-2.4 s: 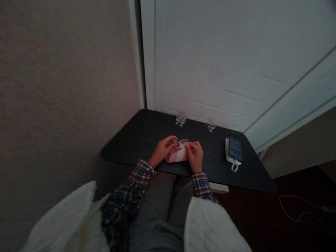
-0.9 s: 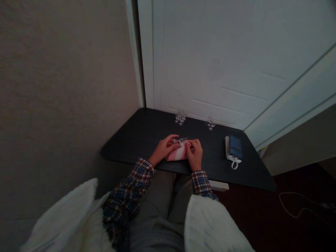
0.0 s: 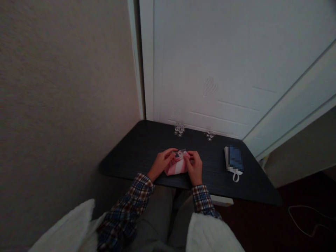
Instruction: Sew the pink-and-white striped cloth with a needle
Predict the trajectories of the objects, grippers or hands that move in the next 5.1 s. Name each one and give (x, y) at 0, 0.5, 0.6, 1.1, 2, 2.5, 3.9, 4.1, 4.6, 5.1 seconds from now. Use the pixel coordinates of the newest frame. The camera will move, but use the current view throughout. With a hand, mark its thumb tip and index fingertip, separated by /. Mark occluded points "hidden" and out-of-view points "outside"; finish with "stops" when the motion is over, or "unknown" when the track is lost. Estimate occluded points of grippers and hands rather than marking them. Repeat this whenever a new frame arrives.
left hand: (175, 155)/(178, 152) (176, 157)/(176, 151) (176, 157)/(176, 152) (175, 156)/(176, 155) stops

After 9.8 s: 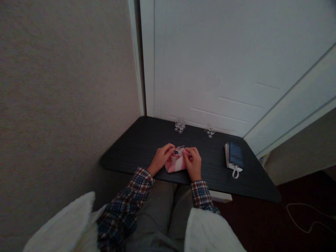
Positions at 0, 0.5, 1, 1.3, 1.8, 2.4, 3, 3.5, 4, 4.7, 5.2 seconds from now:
pink-and-white striped cloth: (178, 162) (197, 153) (206, 150) (187, 153) (186, 146) (184, 148) stops
small clear stemmed glass: (178, 149) (178, 144) (177, 145) (179, 144) (183, 135) (180, 135) (179, 136) (176, 138) (170, 136) (174, 140) (176, 140)
left hand: (175, 150)/(176, 150) (173, 147)/(174, 147) (173, 147)/(175, 148) (174, 146)/(174, 147) (180, 136)/(180, 137) (176, 136)/(177, 135) (176, 137)/(177, 134) (176, 137)/(178, 134) (172, 135)/(170, 128) (175, 141)/(174, 132) (176, 141)/(177, 133)
right hand: (186, 153)/(184, 150) (207, 143)/(207, 143) (213, 137)/(214, 139) (190, 143)/(188, 142) (190, 135)/(188, 135) (185, 139)/(184, 137) (184, 140)/(183, 139) (188, 139)/(188, 139) (189, 139)/(188, 139) (190, 138)/(189, 139) (185, 141)/(183, 141)

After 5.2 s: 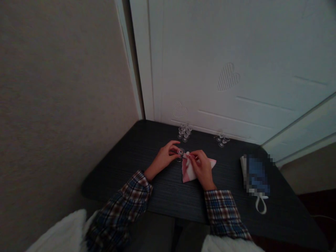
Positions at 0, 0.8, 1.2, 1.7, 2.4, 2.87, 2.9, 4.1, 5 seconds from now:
pink-and-white striped cloth: (192, 169) (192, 170) (192, 171) (191, 172) (191, 171) (194, 172) (194, 171) (197, 165) (220, 168)
left hand: (181, 156)/(181, 144) (185, 158)/(184, 151) (183, 156)/(188, 150) (186, 159)/(185, 150) (184, 158)/(187, 152) (183, 157)/(185, 150) (182, 156)/(185, 150) stops
right hand: (192, 156)/(190, 156) (191, 158)/(188, 158) (192, 158)/(189, 157) (190, 159)/(188, 159) (192, 158)/(190, 158) (184, 163)/(184, 163) (183, 164)/(183, 164) (198, 152)/(197, 152) (211, 162)/(209, 159)

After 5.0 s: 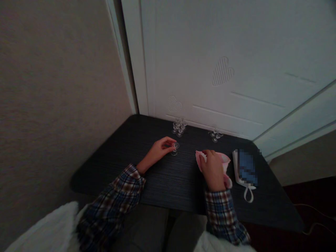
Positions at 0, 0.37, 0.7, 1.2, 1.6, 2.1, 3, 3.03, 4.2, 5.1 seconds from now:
pink-and-white striped cloth: (213, 162) (211, 159) (194, 151) (193, 152) (194, 152) (189, 152) (189, 152) (189, 152) (189, 154) (188, 156)
small clear stemmed glass: (175, 148) (175, 149) (176, 148) (176, 148) (177, 145) (180, 142) (180, 144) (180, 143) (179, 142) (177, 143)
left hand: (176, 149)/(177, 143) (177, 149)/(177, 143) (177, 150)/(177, 144) (177, 150)/(180, 141) (171, 142)/(172, 135) (175, 150)/(172, 143) (176, 148)/(177, 141) (176, 149)/(177, 141) (176, 147)/(176, 141) (173, 146)/(175, 141)
right hand: (204, 156)/(202, 154) (191, 147)/(192, 149) (180, 153)/(176, 148) (179, 153)/(177, 151) (186, 145)/(183, 143) (186, 147)/(185, 142) (188, 145)/(187, 146) (187, 145)/(186, 146) (187, 146)/(186, 147) (186, 146)/(183, 147)

